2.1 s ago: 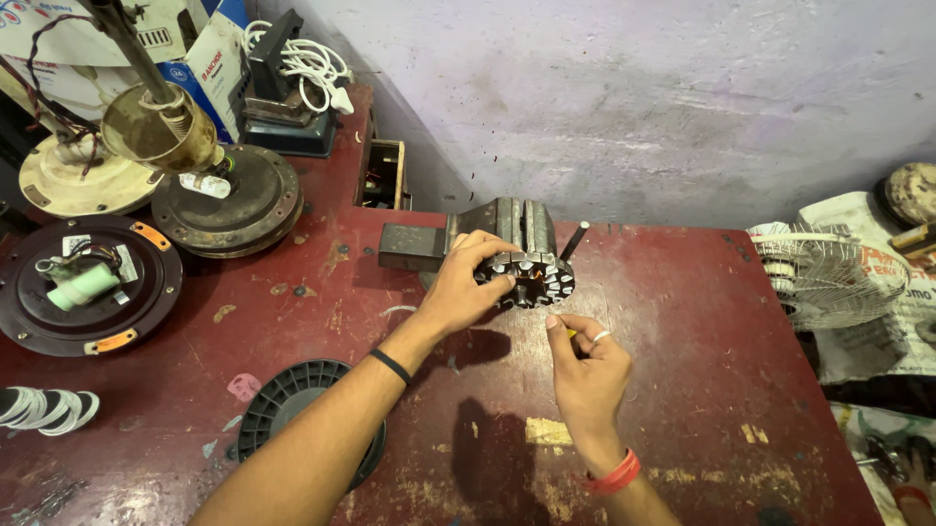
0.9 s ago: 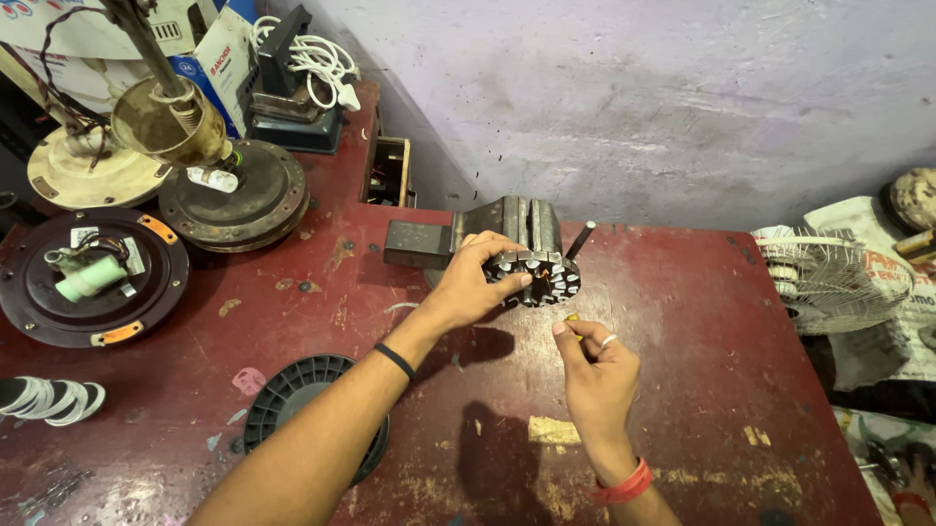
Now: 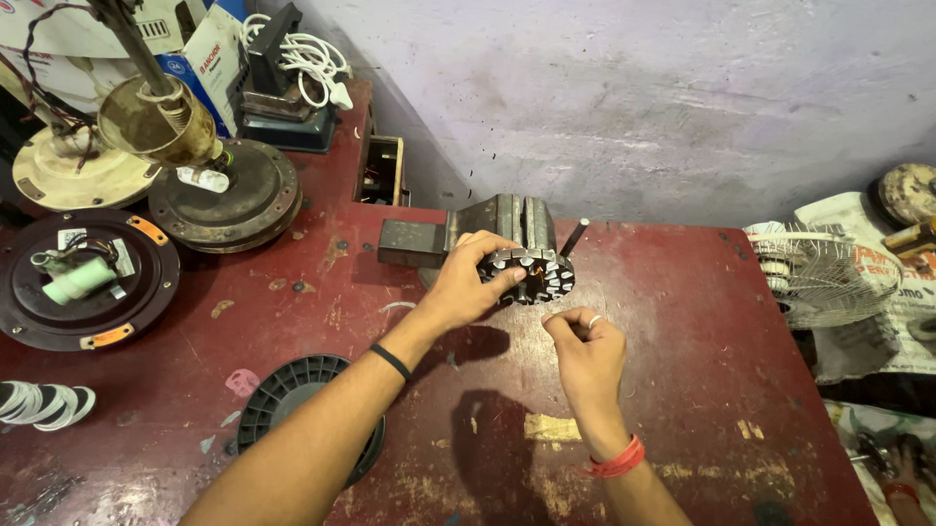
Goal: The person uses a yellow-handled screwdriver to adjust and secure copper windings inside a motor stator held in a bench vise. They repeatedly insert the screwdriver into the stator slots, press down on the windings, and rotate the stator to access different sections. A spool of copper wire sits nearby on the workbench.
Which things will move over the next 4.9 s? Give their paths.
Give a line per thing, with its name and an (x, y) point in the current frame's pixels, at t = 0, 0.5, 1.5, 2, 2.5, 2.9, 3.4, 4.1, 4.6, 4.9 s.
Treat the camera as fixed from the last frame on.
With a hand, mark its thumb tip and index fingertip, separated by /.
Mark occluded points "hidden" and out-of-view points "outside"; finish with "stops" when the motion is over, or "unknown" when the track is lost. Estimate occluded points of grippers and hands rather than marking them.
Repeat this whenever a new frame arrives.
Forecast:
yellow-handled screwdriver: (575, 336) (575, 336) (584, 361) (626, 310) (632, 247) (605, 228) (597, 285) (600, 259) (633, 246) (702, 175)
thin copper wire strand: (544, 301) (542, 311) (534, 319) hidden hidden hidden hidden hidden hidden hidden
left hand: (523, 275)/(516, 253) (524, 279)/(517, 252) (529, 331)/(533, 350) (524, 349)/(522, 367) (520, 347)/(519, 363) (520, 348)/(521, 361) (508, 350)/(522, 362) (489, 351)/(530, 362) (490, 350)/(528, 363) (506, 350)/(524, 365)
right hand: (553, 320)/(548, 325) (547, 339)/(543, 348) (568, 385)/(571, 376) (606, 348)/(599, 349) (572, 258)/(574, 254) (557, 251)/(568, 250) (548, 279)/(555, 268) (552, 261)/(542, 265) (576, 251)/(562, 253) (648, 187)/(631, 188)

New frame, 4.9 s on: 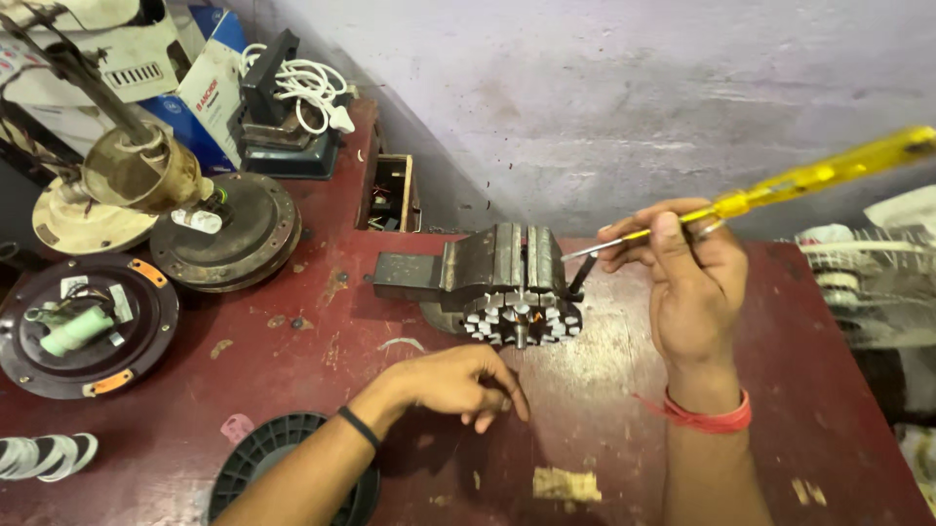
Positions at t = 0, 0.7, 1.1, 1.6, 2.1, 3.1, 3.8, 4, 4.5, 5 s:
yellow-handled screwdriver: (739, 203) (568, 154) (545, 176) (578, 237) (596, 331) (590, 399) (560, 386) (554, 385) (557, 403) (558, 416)
left hand: (502, 406)/(525, 422) (497, 397)/(529, 407) (505, 405)/(532, 416) (513, 357)/(497, 361) (497, 345)/(525, 291) (516, 346)/(511, 295) (501, 350)/(512, 289) (503, 351)/(513, 291) (505, 354)/(511, 288) (518, 353)/(509, 287)
right hand: (665, 218)/(643, 218) (568, 212)/(554, 220) (548, 234)/(536, 240) (576, 224)/(563, 231) (561, 279)/(551, 275) (560, 308)/(551, 301) (531, 327)/(531, 318) (528, 325)/(528, 317) (527, 361)/(526, 351) (534, 353)/(531, 344)

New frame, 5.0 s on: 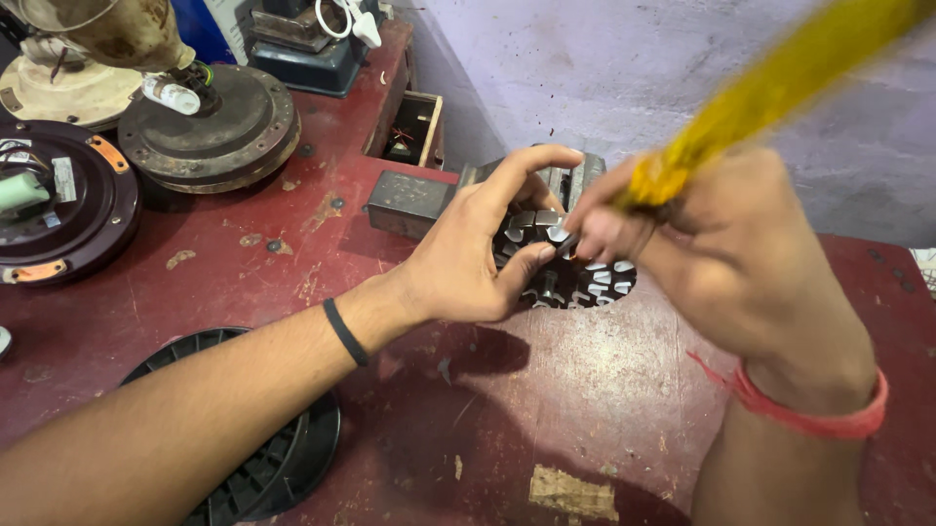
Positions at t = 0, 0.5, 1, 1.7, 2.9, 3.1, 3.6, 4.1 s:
yellow-handled screwdriver: hidden hidden (680, 394) (726, 487) stops
thin copper wire strand: (571, 277) (571, 277) hidden hidden (542, 347) (553, 358) hidden hidden
left hand: (557, 252)/(563, 160) (550, 253)/(565, 153) (546, 251)/(562, 151) (552, 254)/(568, 183) (549, 262)/(576, 230) (544, 283)/(568, 277) (567, 278)/(546, 215) (570, 265)/(559, 232)
right hand: (593, 220)/(587, 216) (816, 149)/(771, 167) (666, 430)/(676, 424) (658, 366)/(668, 348) (519, 426)/(514, 416) (541, 415)/(535, 408) (614, 240)/(610, 234) (617, 238)/(605, 236)

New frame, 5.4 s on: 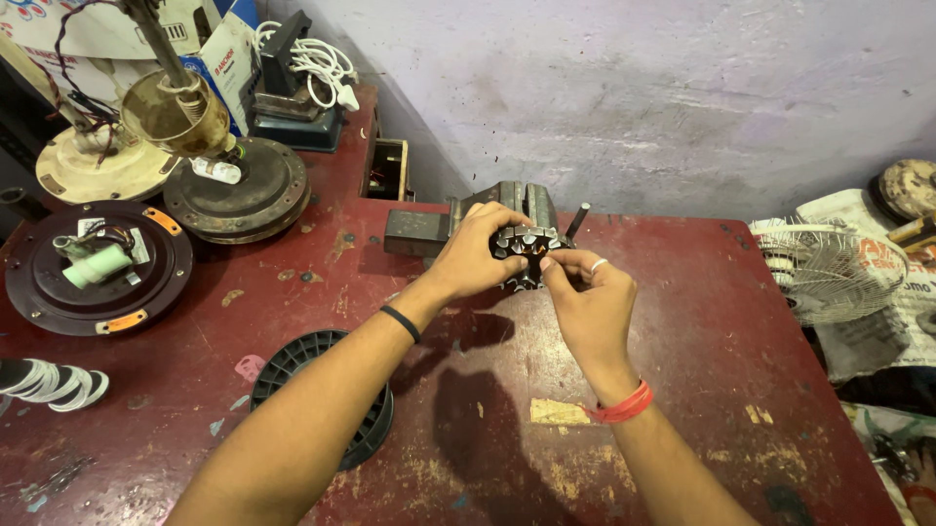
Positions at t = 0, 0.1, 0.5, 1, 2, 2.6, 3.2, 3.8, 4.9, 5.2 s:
thin copper wire strand: hidden hidden (542, 275) (546, 283) (542, 271) (536, 290) (528, 315) hidden hidden hidden
right hand: (548, 260)/(549, 255) (546, 266)/(546, 260) (552, 286)/(551, 279) (559, 304)/(554, 300) (548, 279)/(544, 277) (532, 323)/(527, 321) (519, 378)/(512, 370) (536, 277)/(532, 270) (547, 224)/(549, 214) (552, 236)/(556, 225)

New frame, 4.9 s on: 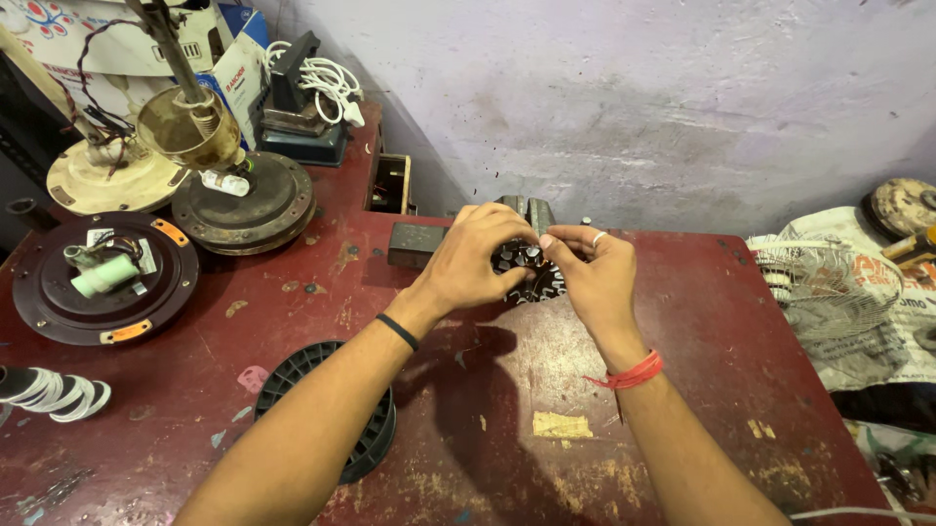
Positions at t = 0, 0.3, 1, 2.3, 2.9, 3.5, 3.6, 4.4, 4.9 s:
thin copper wire strand: hidden hidden hidden (540, 293) (526, 327) hidden hidden hidden hidden
left hand: (523, 276)/(530, 241) (522, 262)/(526, 237) (507, 248)/(519, 237) (522, 276)/(523, 246) (527, 272)/(521, 249) (498, 267)/(532, 241) (507, 276)/(535, 267) (522, 271)/(520, 247) (512, 260)/(516, 238)
right hand: (546, 240)/(548, 230) (550, 251)/(555, 240) (552, 250)/(554, 244) (550, 324)/(542, 305) (512, 402)/(506, 399) (524, 306)/(522, 303) (524, 334)/(522, 327) (548, 247)/(549, 244) (547, 247)/(559, 250)

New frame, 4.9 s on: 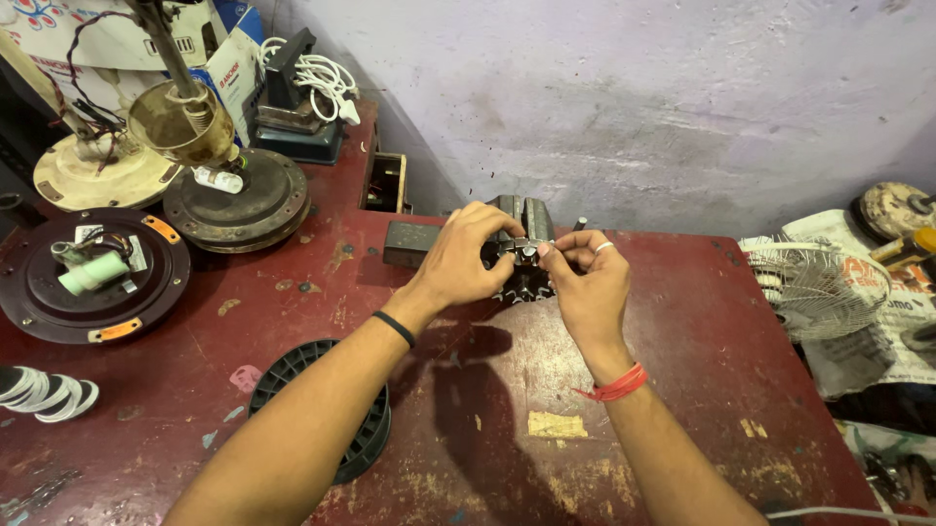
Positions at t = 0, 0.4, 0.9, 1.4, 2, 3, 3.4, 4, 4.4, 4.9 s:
yellow-handled screwdriver: (605, 347) (605, 347) (605, 347) (605, 347) (605, 347) (603, 348) (603, 348) (653, 236) (614, 233) (601, 212)
left hand: (509, 258)/(513, 236) (518, 261)/(524, 238) (500, 264)/(515, 239) (499, 270)/(513, 245) (491, 256)/(520, 245) (505, 260)/(512, 248) (506, 273)/(494, 241) (511, 272)/(518, 243) stops
right hand: (544, 245)/(555, 248) (543, 247)/(552, 249) (545, 247)/(552, 250) (532, 273)/(540, 273) (522, 275)/(527, 261) (538, 277)/(544, 270) (596, 370)/(617, 358) (579, 260)/(584, 251) (552, 247)/(561, 237) (547, 242)/(553, 233)

